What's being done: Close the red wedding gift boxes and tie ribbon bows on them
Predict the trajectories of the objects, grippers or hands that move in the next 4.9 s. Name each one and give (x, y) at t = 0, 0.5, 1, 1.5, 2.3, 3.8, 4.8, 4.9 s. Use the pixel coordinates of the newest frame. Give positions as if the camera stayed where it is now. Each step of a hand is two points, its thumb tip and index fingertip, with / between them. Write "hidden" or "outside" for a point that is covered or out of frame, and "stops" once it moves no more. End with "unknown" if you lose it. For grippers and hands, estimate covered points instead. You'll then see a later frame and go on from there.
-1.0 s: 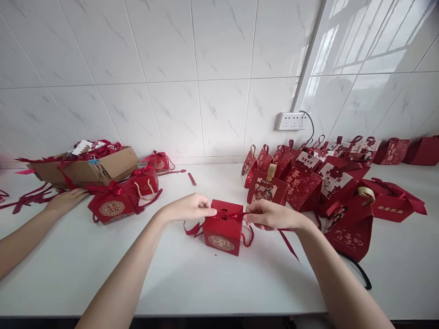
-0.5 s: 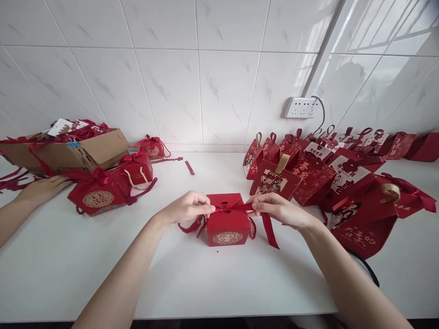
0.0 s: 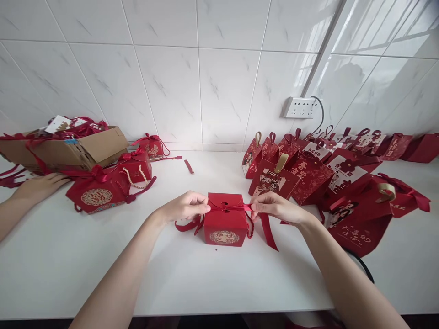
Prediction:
red gift box with gold emblem: (226, 220) (227, 222) (228, 222) (228, 222) (226, 222) (240, 225) (241, 228) (241, 229)
left hand: (212, 210)/(195, 212) (210, 205)/(192, 216) (209, 228)/(199, 221) (210, 208)/(198, 226) (206, 216)/(189, 216) (218, 219)/(216, 210) (234, 192)/(229, 194) (234, 193)/(229, 195)
right hand: (251, 208)/(256, 219) (251, 207)/(254, 224) (250, 209)/(253, 224) (250, 209)/(253, 224) (250, 207)/(256, 220) (239, 201)/(236, 209) (236, 206)/(233, 208) (237, 206)/(234, 208)

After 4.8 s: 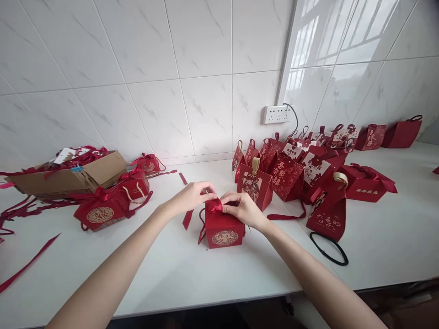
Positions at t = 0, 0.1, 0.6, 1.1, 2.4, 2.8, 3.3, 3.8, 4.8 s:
red satin ribbon: (217, 205) (217, 206) (218, 201) (222, 197) (224, 202) (225, 202) (225, 205) stops
left hand: (216, 195)/(213, 198) (217, 197)/(214, 199) (220, 205)/(220, 212) (222, 198)/(219, 206) (221, 196)/(221, 203) (220, 195)/(219, 202) (217, 202)/(213, 208) (213, 207)/(207, 214) (209, 210)/(199, 216)
right hand: (217, 207)/(216, 209) (217, 207)/(216, 210) (222, 200)/(221, 203) (226, 199)/(224, 201) (227, 198)/(228, 199) (232, 203)/(231, 200) (229, 204)/(232, 211) (234, 201)/(241, 215) (239, 199)/(239, 210)

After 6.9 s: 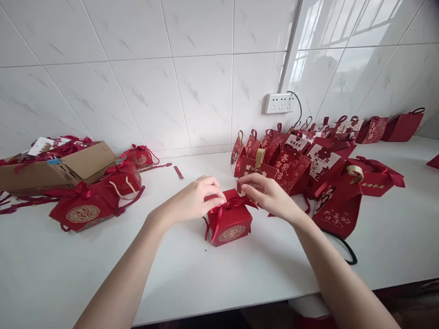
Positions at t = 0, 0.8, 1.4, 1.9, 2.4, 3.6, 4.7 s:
left hand: (224, 202)/(222, 212) (232, 209)/(237, 205) (234, 197)/(227, 204) (235, 203)/(226, 209) (233, 202)/(224, 208) (232, 202)/(232, 196) (215, 199)/(210, 209)
right hand: (240, 188)/(235, 187) (241, 203)/(253, 213) (244, 216)/(260, 225) (240, 201)/(250, 211) (238, 194)/(237, 192) (240, 194)/(234, 187) (233, 195)/(242, 205)

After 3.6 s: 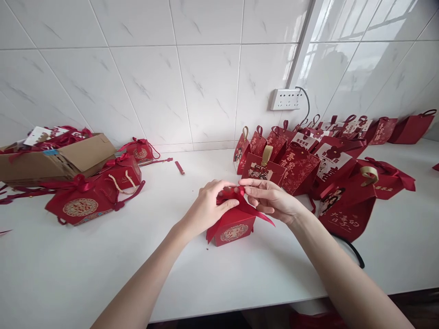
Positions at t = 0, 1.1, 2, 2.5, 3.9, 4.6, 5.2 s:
red satin ribbon: (237, 195) (227, 203) (225, 202) (226, 203) (220, 207) stops
left hand: (238, 200)/(237, 193) (220, 196)/(213, 206) (209, 201)/(201, 211) (209, 201)/(199, 211) (222, 222)/(214, 243) (229, 248)/(215, 267) (224, 211)/(212, 219)
right hand: (246, 192)/(240, 184) (239, 192)/(247, 203) (245, 197)/(245, 209) unknown

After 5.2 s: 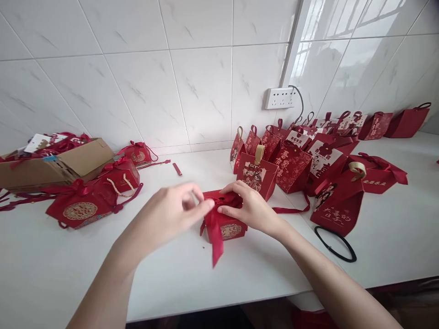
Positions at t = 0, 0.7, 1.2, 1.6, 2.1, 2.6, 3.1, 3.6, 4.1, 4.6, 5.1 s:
red satin ribbon: (213, 209) (219, 205) (218, 205) (220, 205) (224, 200) (225, 202) (226, 199) (225, 199) (226, 199) stops
left hand: (216, 210)/(205, 218) (227, 204)/(223, 204) (228, 202)/(224, 204) (229, 200)/(224, 205) (224, 197)/(224, 206) (224, 196)/(226, 206) (224, 199)/(228, 205) (222, 198)/(223, 204) (221, 196)/(224, 201) (224, 197)/(226, 201) (225, 196)/(224, 202)
right hand: (223, 205)/(222, 197) (237, 197)/(238, 201) (236, 197)/(228, 193) (235, 197)/(236, 198) (238, 194)/(229, 192) (236, 198)/(234, 198) (233, 197)/(233, 195) (230, 197)/(234, 200) (236, 196)/(235, 200) (235, 194)/(238, 199) (236, 200)/(231, 186)

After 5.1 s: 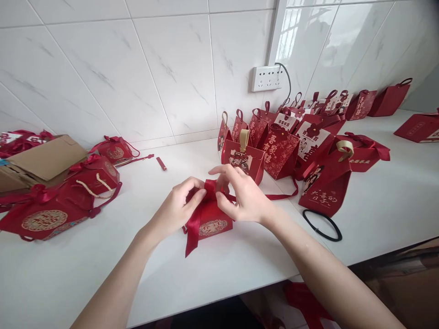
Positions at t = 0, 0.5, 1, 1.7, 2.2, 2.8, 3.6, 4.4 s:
red satin ribbon: (209, 191) (209, 191) (208, 193) (209, 197) (210, 198) (206, 200) (200, 201) (201, 201)
left hand: (206, 190)/(206, 196) (206, 190)/(206, 196) (208, 191)/(213, 193) (211, 193)/(212, 191) (211, 196)/(210, 194) (210, 194)/(205, 200) (188, 197)/(175, 214) (187, 201)/(173, 215)
right hand: (219, 193)/(211, 178) (210, 187)/(219, 193) (210, 184)/(220, 193) (222, 213)/(241, 225) (222, 242)/(234, 257) (210, 191)/(225, 195) (211, 194)/(229, 197) (217, 193)/(232, 198)

